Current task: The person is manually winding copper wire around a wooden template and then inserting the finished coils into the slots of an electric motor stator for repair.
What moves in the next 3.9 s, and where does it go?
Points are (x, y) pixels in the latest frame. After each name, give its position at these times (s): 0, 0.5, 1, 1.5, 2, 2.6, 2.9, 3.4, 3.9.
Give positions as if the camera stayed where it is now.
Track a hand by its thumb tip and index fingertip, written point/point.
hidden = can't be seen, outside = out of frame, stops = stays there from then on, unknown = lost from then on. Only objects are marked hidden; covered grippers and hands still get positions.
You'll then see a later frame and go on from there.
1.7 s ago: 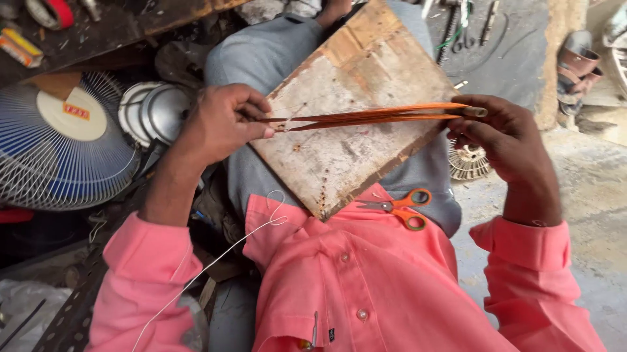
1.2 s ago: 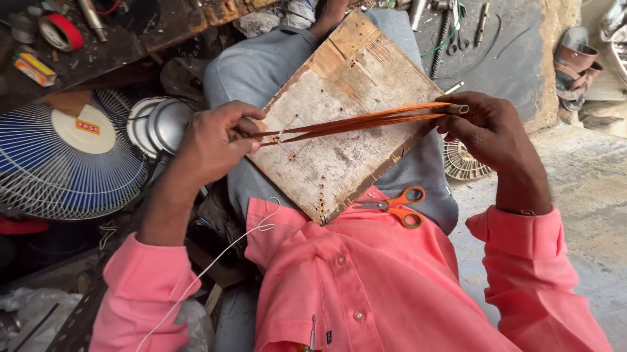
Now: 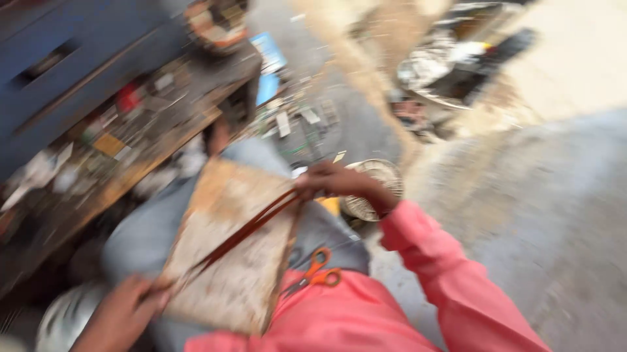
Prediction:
copper wire coil: (240, 235) (235, 246) (214, 233) (239, 216) (288, 273) (302, 283) (301, 288) (231, 274) (204, 288)
right hand: (300, 182)/(301, 196) (282, 208)/(286, 218) (335, 185)/(339, 163) (292, 186)/(294, 149) (243, 262)/(216, 241) (270, 256)/(266, 231) (266, 289)/(263, 286) (290, 230)/(285, 239) (308, 213)/(302, 228)

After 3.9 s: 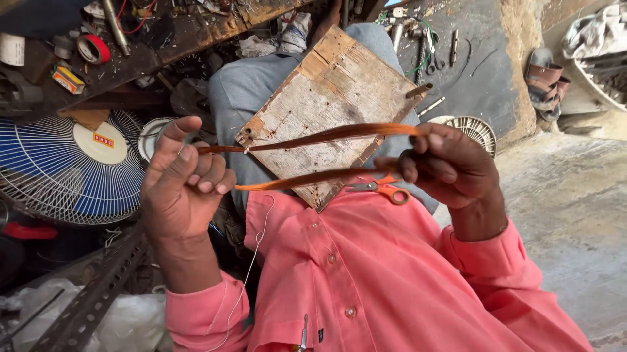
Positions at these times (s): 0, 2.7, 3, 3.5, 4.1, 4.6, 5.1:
copper wire coil: (313, 156) (138, 267) (148, 260) (166, 241) (297, 224) (291, 222) (273, 208)
white string: (249, 274) (249, 274) (160, 326) (176, 260) (132, 326) (150, 318) (124, 332)
left hand: (185, 150)/(191, 124) (84, 301)/(91, 280) (83, 285)/(86, 272) (137, 237)/(141, 225) (281, 233)/(285, 225) (276, 214)/(282, 208) (275, 192)/(282, 186)
right hand: (438, 137)/(424, 148) (301, 211)/(284, 205) (267, 217)/(263, 212) (381, 186)/(383, 200) (310, 181)/(298, 161) (306, 198)/(290, 191) (299, 207)/(278, 176)

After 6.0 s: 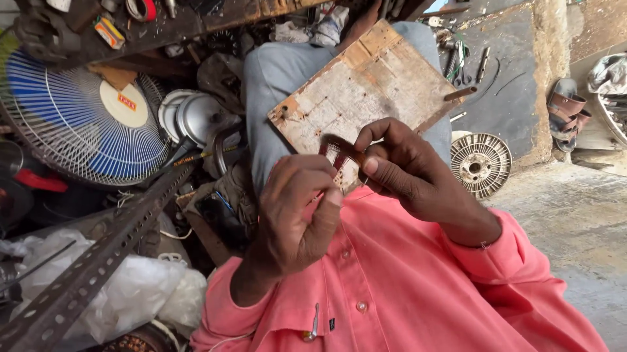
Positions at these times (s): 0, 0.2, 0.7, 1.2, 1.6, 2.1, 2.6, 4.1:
copper wire coil: (343, 152) (336, 152) (349, 173) (340, 155) (340, 164) (341, 160) (338, 160) (346, 171)
white string: (355, 188) (345, 197) (246, 277) (222, 196) (311, 202) (319, 195) (321, 196) hidden
left hand: (346, 196)/(334, 186) (362, 200)/(346, 187) (342, 180)/(340, 168) (322, 188)/(319, 175) (351, 179)/(351, 171) (355, 185)/(348, 176) (350, 183)/(349, 176) (350, 183)/(349, 176)
right hand: (369, 164)/(358, 153) (363, 169)/(354, 157) (366, 203)/(361, 177) (375, 173)/(369, 167) (382, 164)/(372, 165) (382, 162)/(373, 163) (379, 165)/(370, 165) (365, 175)/(355, 176)

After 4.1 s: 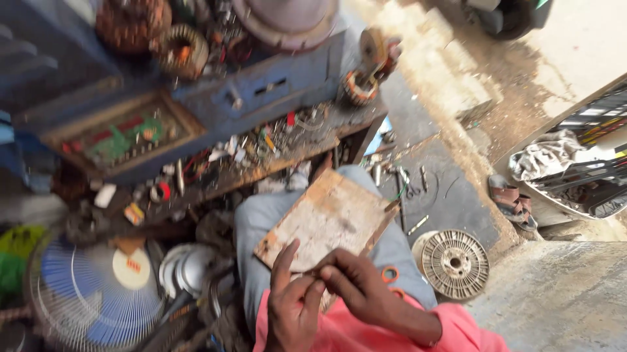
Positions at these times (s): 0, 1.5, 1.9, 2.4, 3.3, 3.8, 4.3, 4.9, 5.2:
copper wire coil: (312, 271) (313, 252) (315, 250) (323, 266) (313, 253) (312, 252) (315, 249) (314, 247) (303, 263)
white string: hidden outside outside outside outside outside outside (304, 340) (298, 349)
left hand: (317, 280)/(316, 275) (318, 263)/(310, 258) (322, 263)/(312, 256) (322, 268)/(314, 259) (314, 256)/(298, 245) (312, 253)/(299, 245) (313, 251)/(298, 241) (312, 246)/(308, 244) (290, 236)/(287, 237)
right hand: (326, 270)/(321, 273) (335, 250)/(338, 258) (335, 272)/(332, 255) (337, 261)/(332, 266) (322, 258)/(325, 252) (324, 255)/(322, 250) (324, 251)/(321, 244) (323, 244)/(320, 249) (318, 253)/(316, 255)

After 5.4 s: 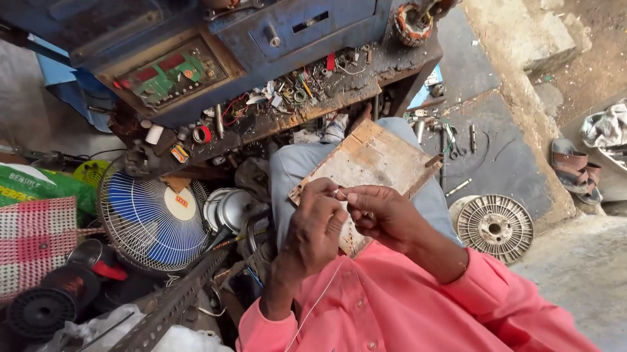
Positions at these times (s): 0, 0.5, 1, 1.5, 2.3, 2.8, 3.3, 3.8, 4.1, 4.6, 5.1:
copper wire coil: (340, 197) (344, 197) (342, 202) (340, 199) (327, 213) (315, 217) (315, 216) (316, 217) (313, 210) (317, 223) (327, 231)
white string: (318, 298) (306, 298) (313, 301) (300, 305) (304, 309) (263, 261) (268, 269) (262, 267) (271, 262) (276, 268) (289, 279)
orange-handled scissors: (416, 235) (416, 235) (416, 235) (416, 235) (416, 235) (398, 238) (417, 239) (416, 225) (339, 225) (336, 216) (340, 214)
left hand: (340, 205)/(335, 201) (337, 202)/(328, 188) (341, 199)/(327, 191) (337, 202)/(334, 197) (332, 205)/(334, 194) (310, 178)/(313, 179) (307, 180)/(310, 184) (305, 181)/(308, 184) (304, 181)/(307, 181) (316, 186)/(315, 186) (326, 190)/(320, 192)
right hand: (352, 199)/(341, 201) (352, 201)/(345, 202) (350, 203)/(355, 198) (353, 201)/(348, 202) (339, 209)/(338, 204) (411, 254)/(400, 238) (433, 251)/(409, 226) (421, 247)/(406, 216) (361, 247)/(323, 223) (354, 231)/(321, 210) (353, 231)/(328, 211)

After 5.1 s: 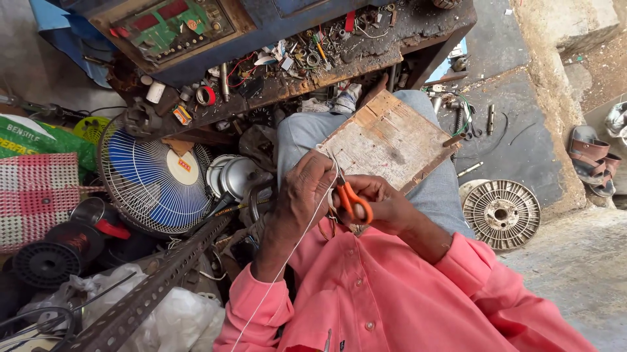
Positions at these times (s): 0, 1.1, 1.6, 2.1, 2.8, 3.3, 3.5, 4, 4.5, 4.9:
copper wire coil: (331, 210) (242, 230) (246, 168) (268, 168) (285, 157) (332, 164) (319, 167) (306, 114) (329, 105) (316, 211)
white string: (289, 256) (147, 288) (153, 241) (157, 240) (195, 235) (229, 242) (222, 262) (203, 282) (195, 286) (183, 291)
orange-handled scissors: (346, 193) hidden (407, 229) stops
left hand: (333, 168)/(328, 169) (203, 218)/(170, 169) (199, 191)/(155, 152) (192, 207)/(156, 183) (232, 202)/(193, 177) (253, 207)/(256, 171) (223, 206)/(238, 176) (197, 239)/(223, 231) (278, 320)/(262, 275) (327, 138)/(323, 96)
right hand: (358, 211)/(334, 188) (337, 208)/(319, 184) (454, 190)/(472, 176) (354, 166)/(339, 159) (364, 147)/(350, 147) (435, 92)/(416, 107) (425, 92)/(417, 115) outside/(360, 15) outside/(338, 7) (332, 113)/(335, 133)

